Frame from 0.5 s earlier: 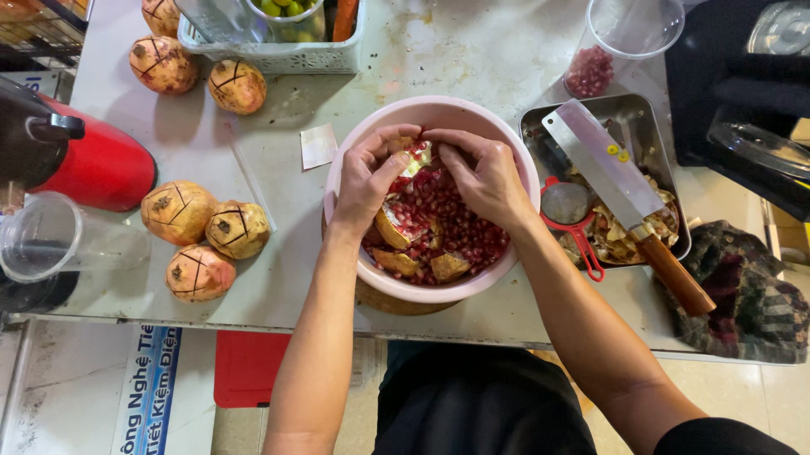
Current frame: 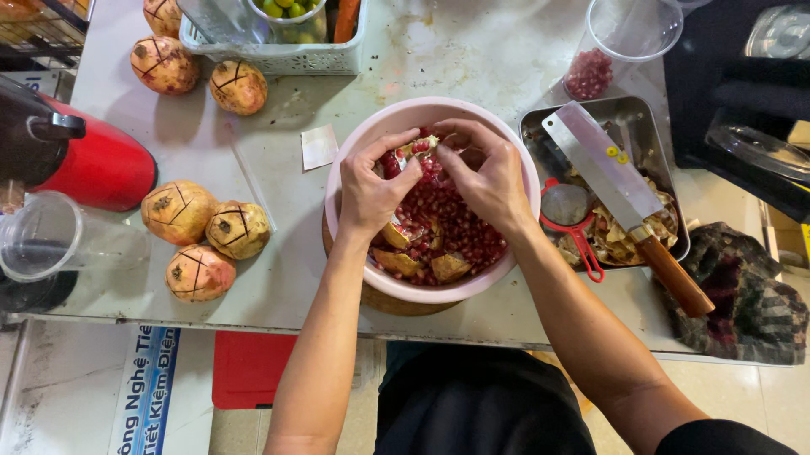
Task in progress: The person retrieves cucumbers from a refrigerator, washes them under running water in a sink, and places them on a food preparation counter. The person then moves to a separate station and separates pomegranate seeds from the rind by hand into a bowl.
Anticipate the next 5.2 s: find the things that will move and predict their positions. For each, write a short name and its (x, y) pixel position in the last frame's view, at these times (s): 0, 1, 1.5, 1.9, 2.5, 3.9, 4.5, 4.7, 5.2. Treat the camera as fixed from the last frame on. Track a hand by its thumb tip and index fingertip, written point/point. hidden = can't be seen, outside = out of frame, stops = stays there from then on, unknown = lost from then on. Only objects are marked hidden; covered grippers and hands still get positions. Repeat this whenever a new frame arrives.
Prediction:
pomegranate piece with rind: (415, 152) (425, 135) (424, 154) (423, 155) (424, 163) (414, 158) (431, 150) (441, 147) (499, 147)
left hand: (417, 161)/(416, 129) (418, 155)/(419, 126) (407, 150)/(417, 141) (408, 151)/(417, 143) (418, 161)/(425, 146) (410, 155)/(403, 134) (423, 108)/(411, 149) (430, 109)/(427, 140) (488, 120)/(498, 147)
right hand: (437, 152)/(439, 128) (442, 156)/(441, 118) (437, 145)/(437, 127) (435, 157)/(436, 141) (440, 158)/(441, 143) (424, 167)/(426, 147) (440, 141)/(435, 141) (451, 138)/(454, 132) (522, 137)/(525, 132)

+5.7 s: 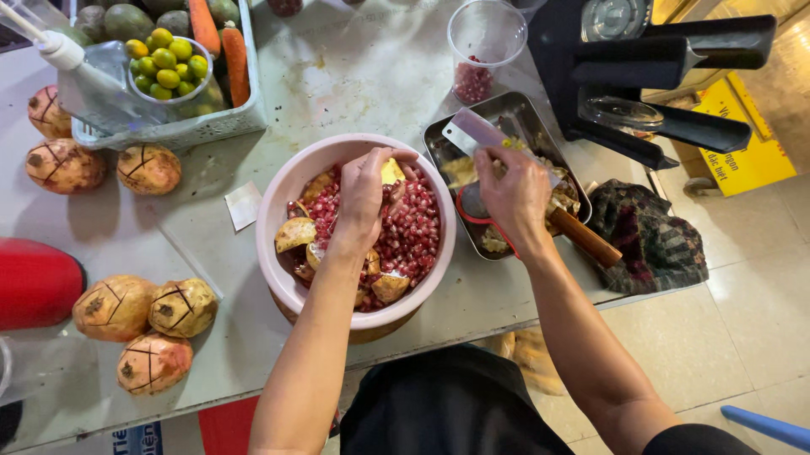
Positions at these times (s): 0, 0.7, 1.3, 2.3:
cleaver with wooden handle: (521, 164) (528, 181) (521, 175) (354, 74)
pomegranate piece with rind: (392, 173) hidden hidden (329, 200)
left hand: (390, 151)/(412, 158) (484, 172)/(479, 157) (481, 185)/(484, 116) (328, 176)/(340, 160)
right hand: (486, 152)/(496, 148) (540, 224)/(554, 202) (529, 216)/(556, 184) (382, 97)/(374, 60)

